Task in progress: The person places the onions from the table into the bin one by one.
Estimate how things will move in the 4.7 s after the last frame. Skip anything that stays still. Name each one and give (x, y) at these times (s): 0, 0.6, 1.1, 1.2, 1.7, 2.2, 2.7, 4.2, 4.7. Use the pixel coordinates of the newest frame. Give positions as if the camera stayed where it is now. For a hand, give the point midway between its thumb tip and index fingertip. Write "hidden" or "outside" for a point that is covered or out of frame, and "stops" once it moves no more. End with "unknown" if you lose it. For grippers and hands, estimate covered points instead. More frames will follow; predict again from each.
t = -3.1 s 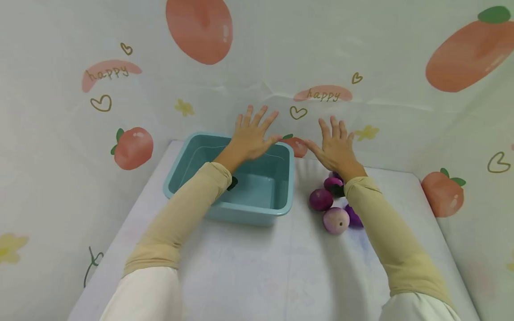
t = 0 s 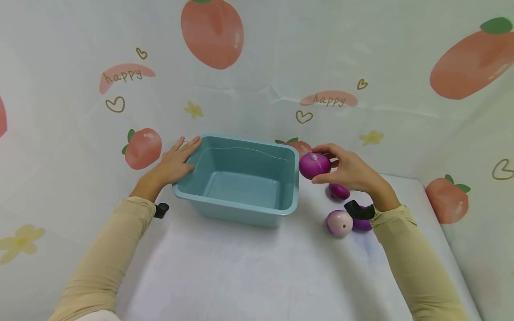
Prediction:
magenta onion: (314, 166) (261, 143) (224, 158) (219, 162) (220, 169) (220, 176) stops
right hand: (311, 166) (255, 143) (218, 158) (213, 160) (215, 168) (215, 173) (211, 167) (343, 183) (337, 210)

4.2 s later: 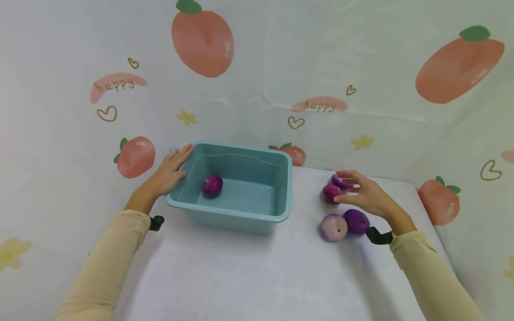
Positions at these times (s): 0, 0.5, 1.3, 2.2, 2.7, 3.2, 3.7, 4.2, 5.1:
pale pink onion: (334, 227) (334, 227) (319, 230) (321, 214) (323, 177) (289, 153) (240, 148) (214, 165) (207, 194)
right hand: (335, 187) (331, 215) (312, 226) (315, 213) (316, 176) (284, 149) (234, 145) (209, 161) (201, 191)

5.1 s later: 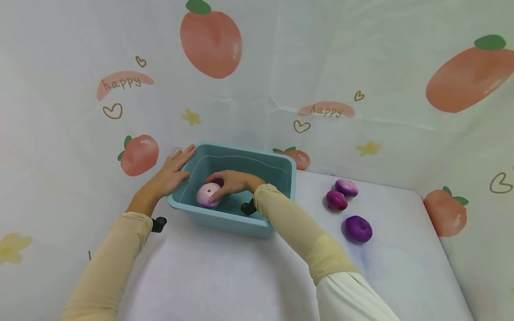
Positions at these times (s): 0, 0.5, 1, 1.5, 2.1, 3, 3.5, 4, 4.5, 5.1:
dark purple onion: (357, 229) (357, 229) (357, 229) (357, 229) (357, 229) (357, 229) (360, 232) (359, 229) (354, 203) (335, 173)
right hand: (204, 192) (204, 195) (205, 180) (242, 160) (332, 172) (359, 216) (355, 223) (354, 221) (351, 193) (330, 160)

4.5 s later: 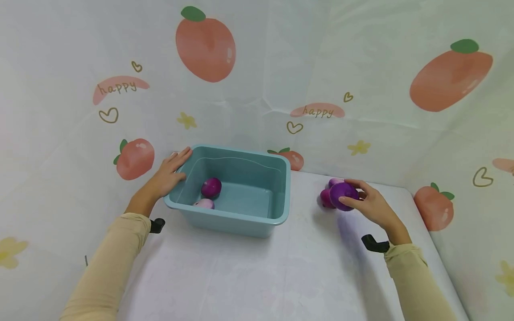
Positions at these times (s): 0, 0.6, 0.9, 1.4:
dark purple onion: (344, 196) (324, 166) (307, 150) (268, 140)
right hand: (343, 191) (321, 158) (304, 143) (264, 133)

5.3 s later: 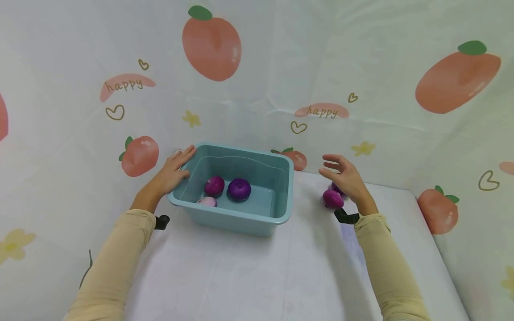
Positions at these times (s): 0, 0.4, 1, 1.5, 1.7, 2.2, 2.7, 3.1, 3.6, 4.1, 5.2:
magenta onion: (333, 199) (333, 199) (326, 204) (325, 204) (325, 203) (327, 178) (298, 149) (265, 146) (235, 163) (230, 181) (233, 205)
right hand: (320, 164) (334, 184) (325, 197) (323, 198) (324, 197) (326, 172) (296, 142) (261, 140) (227, 158) (220, 177) (224, 198)

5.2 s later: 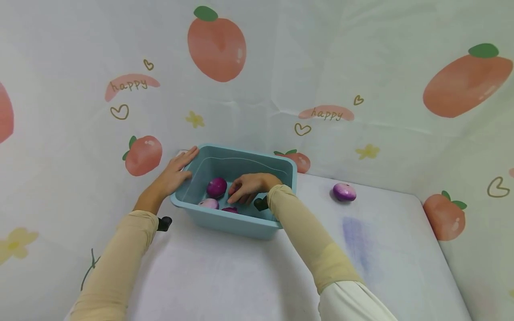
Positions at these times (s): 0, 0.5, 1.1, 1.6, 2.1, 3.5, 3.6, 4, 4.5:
white and purple onion: (345, 193) (345, 193) (345, 193) (345, 193) (345, 193) (324, 190) (321, 187) (314, 171) (287, 148)
right hand: (226, 199) (222, 181) (281, 152) (331, 162) (338, 180) (320, 185) (317, 182) (310, 165) (286, 132)

